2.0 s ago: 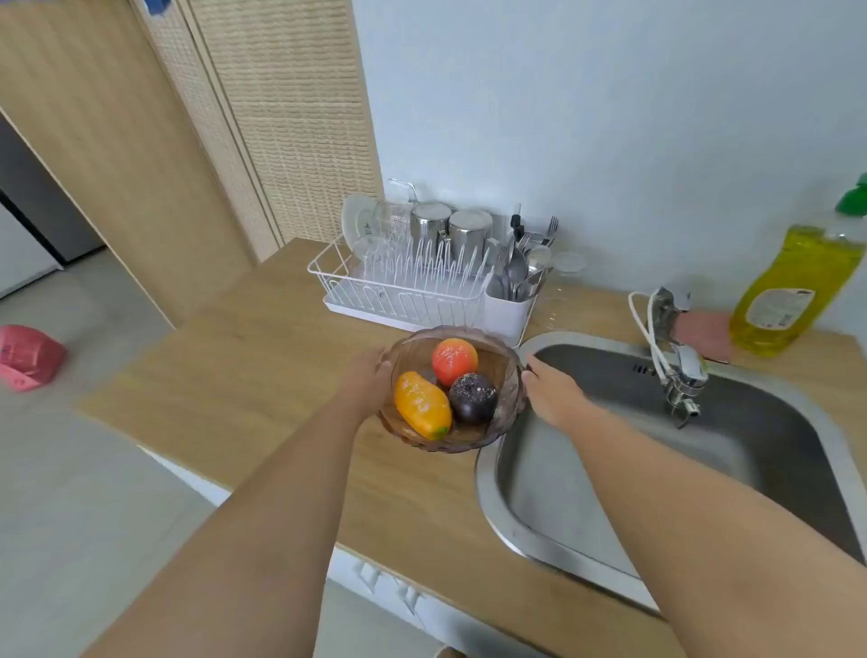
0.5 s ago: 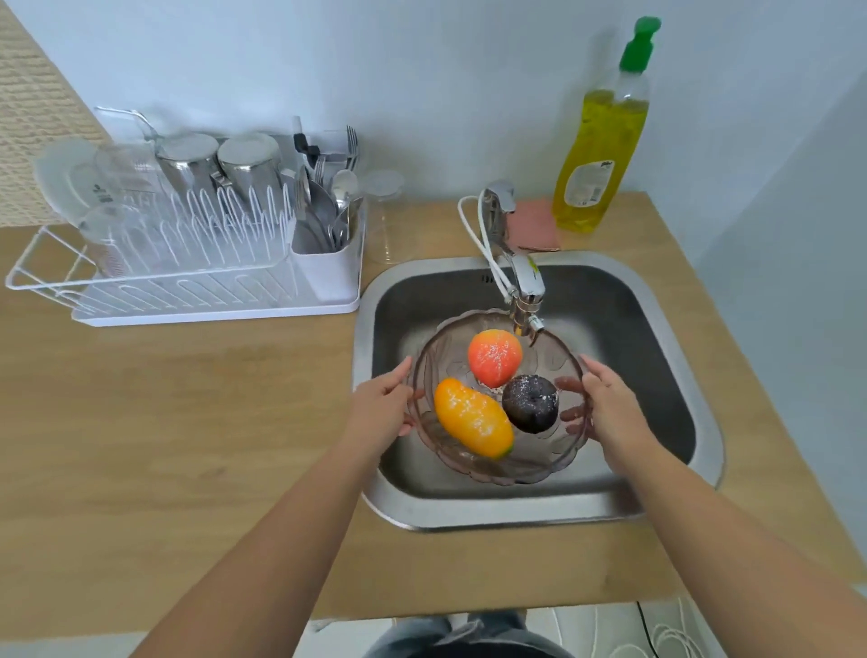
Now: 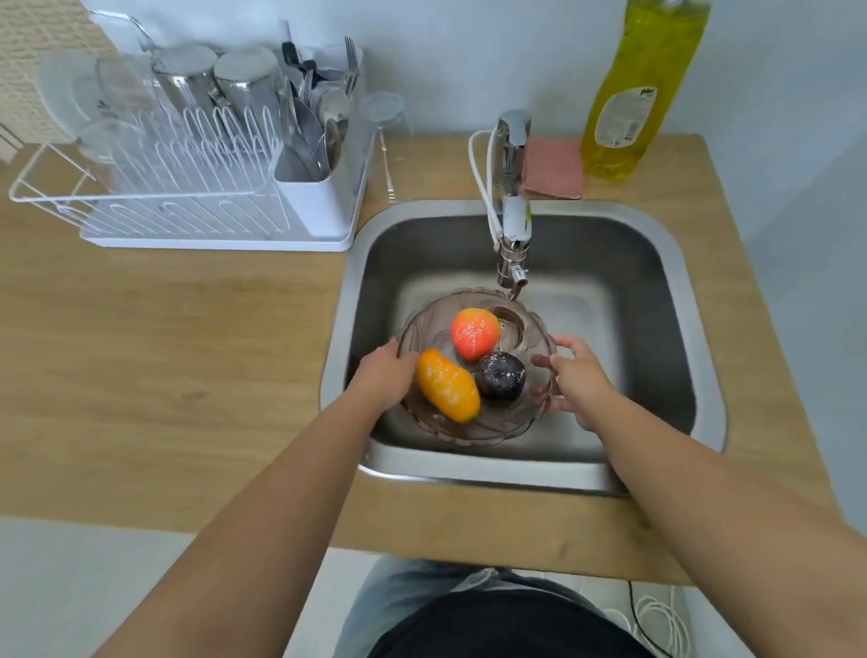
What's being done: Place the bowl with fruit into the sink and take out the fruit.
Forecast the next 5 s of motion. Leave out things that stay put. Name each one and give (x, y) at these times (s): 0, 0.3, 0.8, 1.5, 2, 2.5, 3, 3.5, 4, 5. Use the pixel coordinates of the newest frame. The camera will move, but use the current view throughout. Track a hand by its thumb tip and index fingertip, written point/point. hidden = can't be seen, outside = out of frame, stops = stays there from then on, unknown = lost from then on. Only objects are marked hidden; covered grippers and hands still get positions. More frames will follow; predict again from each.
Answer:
red-yellow apple: (475, 334) (470, 342) (480, 334) (480, 334) (480, 334) (477, 332) (474, 329) (489, 325) (590, 376) (598, 393)
yellow-orange mango: (448, 385) (443, 392) (445, 392) (466, 347) (560, 280) (575, 298) (568, 301) stops
dark purple round fruit: (500, 376) (494, 385) (492, 383) (571, 328) (587, 340) (588, 342) (595, 345) stops
left hand: (415, 351)/(397, 336) (415, 353)/(387, 343) (427, 404)/(455, 350) (442, 377)/(464, 329) (552, 311)/(538, 275) (566, 327)/(555, 281) (435, 305)/(431, 290) (416, 315)/(432, 302) (419, 314)/(427, 298) (411, 311)/(417, 304)
right hand: (556, 360)/(547, 341) (545, 374)/(538, 357) (491, 421)/(495, 352) (558, 354)/(577, 303) (569, 358)/(602, 326) (566, 361)/(607, 327) (470, 355)/(497, 304) (479, 362)/(500, 311) (578, 417)/(597, 356) (588, 385)/(587, 318)

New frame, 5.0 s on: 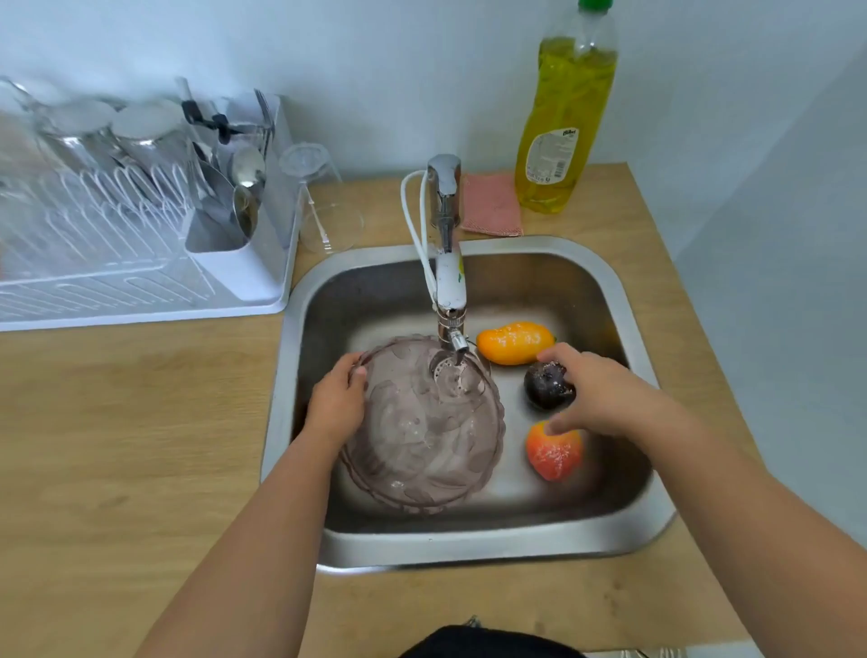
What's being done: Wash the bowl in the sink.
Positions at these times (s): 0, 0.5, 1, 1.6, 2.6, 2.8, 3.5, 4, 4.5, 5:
tinted glass bowl: (421, 423) (424, 393) (429, 396) (422, 400) (469, 422) (475, 424) (467, 417) (475, 411) (407, 380) (399, 389)
left hand: (359, 366)/(366, 357) (336, 375)/(359, 375) (335, 386)/(364, 378) (337, 383)/(361, 380) (367, 387)/(387, 377) (372, 393)/(394, 385) (363, 390)/(385, 388) (363, 374)/(396, 369) (317, 364)/(328, 343) (315, 367)/(326, 352)
right hand: (546, 433)/(538, 360) (450, 204)/(443, 178) (453, 184)/(444, 173) (468, 335)/(456, 336) (423, 379)/(428, 330) (403, 408)/(390, 359) (395, 433)/(366, 393) (416, 414)/(387, 375) (461, 427)/(460, 394) (465, 411)/(456, 382)

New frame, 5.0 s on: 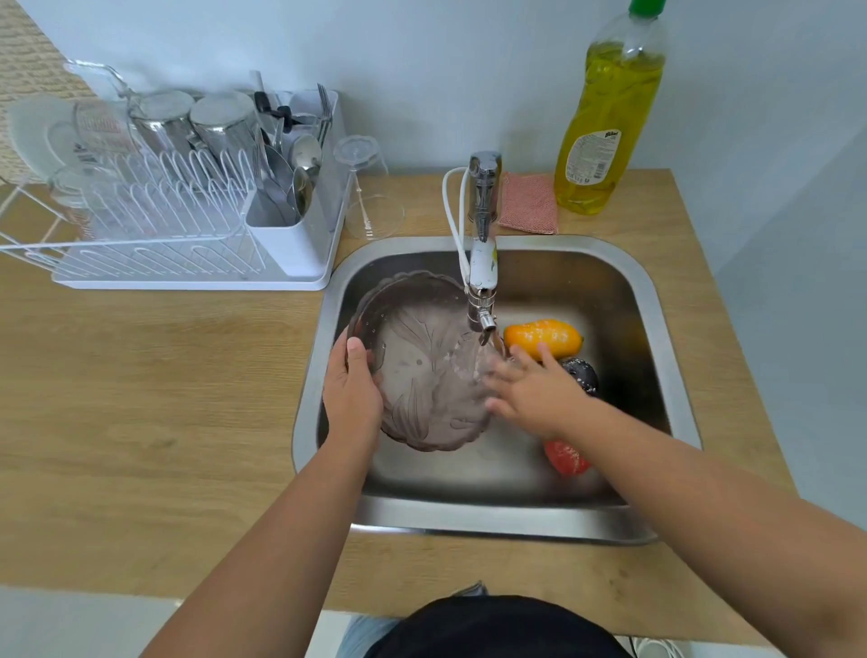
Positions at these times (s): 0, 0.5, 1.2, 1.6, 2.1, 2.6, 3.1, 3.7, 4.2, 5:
tinted glass bowl: (427, 361) (435, 390) (431, 384) (470, 386) (450, 382) (439, 392) (432, 379) (422, 367) (429, 351) (459, 376)
left hand: (351, 338)/(361, 327) (357, 352)/(365, 344) (349, 357)/(369, 343) (374, 359)/(390, 356) (356, 367)/(374, 358) (349, 368)/(371, 356) (348, 351)/(366, 338) (358, 341)/(359, 313) (358, 334)/(361, 306) (363, 359)/(383, 346)
right hand: (487, 397)/(480, 369) (475, 424)/(480, 384) (466, 405)/(464, 366) (415, 390)/(413, 347) (410, 435)/(399, 405) (459, 436)/(471, 404) (434, 369)/(441, 327) (469, 423)/(469, 383) (417, 447)/(410, 405) (440, 442)/(415, 420)

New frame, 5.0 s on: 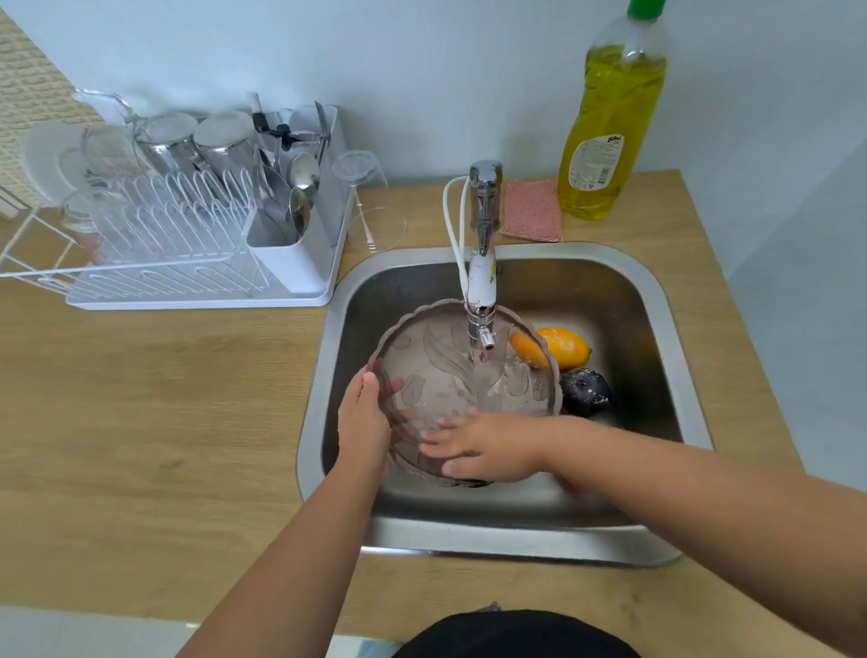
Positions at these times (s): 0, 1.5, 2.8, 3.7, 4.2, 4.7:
tinted glass bowl: (463, 389) (445, 395) (431, 411) (421, 382) (415, 352) (408, 357)
left hand: (366, 374)/(386, 362) (348, 376)/(374, 371) (343, 389)/(366, 387) (391, 374)/(369, 323) (371, 355)/(357, 309) (349, 360)/(335, 319)
right hand: (445, 459)/(419, 436) (431, 459)/(418, 441) (457, 398)/(463, 353) (474, 425)/(447, 400) (418, 433)/(417, 400) (469, 391)/(482, 345)

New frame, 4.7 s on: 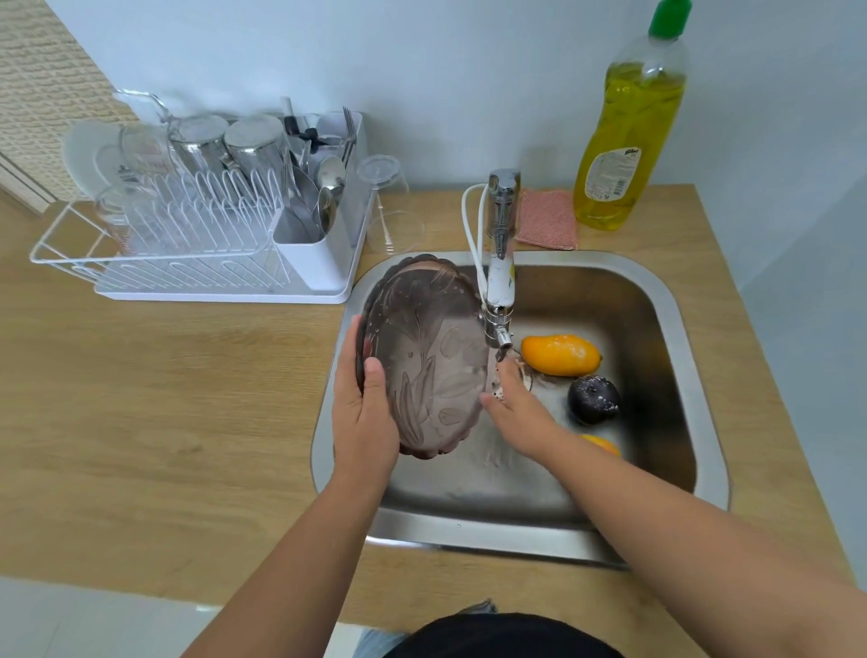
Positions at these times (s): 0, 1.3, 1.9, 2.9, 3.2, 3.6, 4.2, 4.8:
tinted glass bowl: (424, 355) (407, 342) (408, 338) (411, 342) (341, 362) (295, 374) (254, 373) (253, 366)
left hand: (370, 353)/(358, 314) (359, 392)/(352, 338) (362, 389)/(351, 332) (372, 395)/(359, 334) (253, 388)/(229, 349) (179, 402)/(158, 373) (159, 404)/(140, 391) (164, 391)/(144, 379)
right hand: (481, 393)/(495, 348) (427, 419)/(453, 347) (427, 401)/(451, 344) (428, 404)/(451, 346) (424, 414)/(437, 351) (387, 402)/(397, 337) (328, 391)/(344, 329) (322, 384)/(338, 325)

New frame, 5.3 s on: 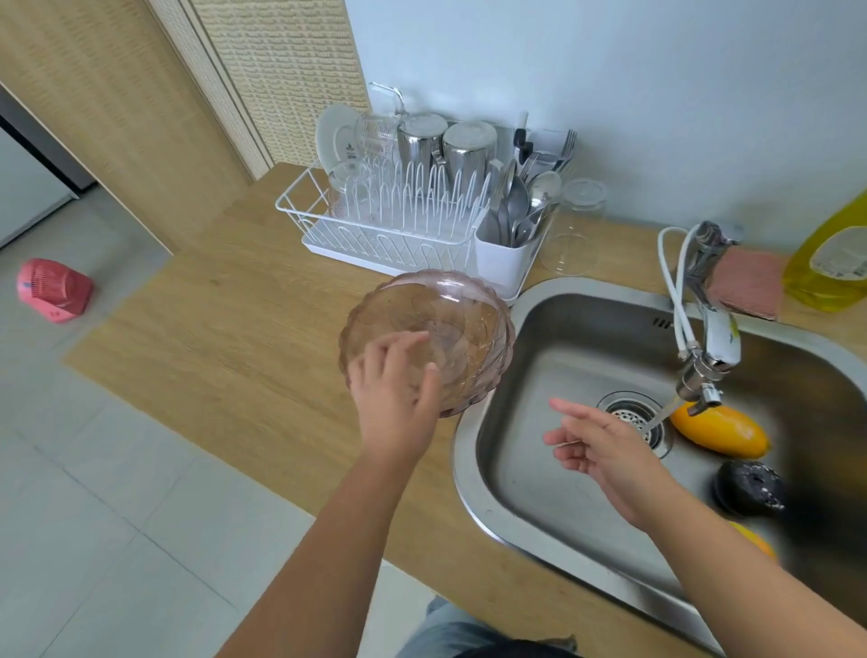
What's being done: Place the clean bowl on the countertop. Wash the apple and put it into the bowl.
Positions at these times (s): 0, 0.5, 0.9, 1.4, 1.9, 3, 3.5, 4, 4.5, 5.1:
red-yellow apple: (753, 541) (753, 541) (753, 541) (729, 508) (670, 429) (668, 427) (644, 427) (670, 434) (673, 438) (659, 434)
left hand: (430, 364)/(425, 336) (694, 543)/(699, 517) (747, 522)/(714, 521) (702, 467)/(715, 484) (635, 403)/(651, 417) (643, 392)/(650, 399) (610, 377)/(618, 406) (665, 404)/(663, 400) (646, 399)/(649, 404) (629, 417)/(649, 403)
right hand: (564, 422)/(549, 404) (779, 507)/(757, 488) (816, 503)/(796, 507) (769, 492)/(746, 498) (687, 426)/(686, 400) (661, 418)/(682, 397) (635, 451)/(651, 407) (687, 403)/(665, 401) (659, 435)/(679, 397) (675, 405)/(664, 401)

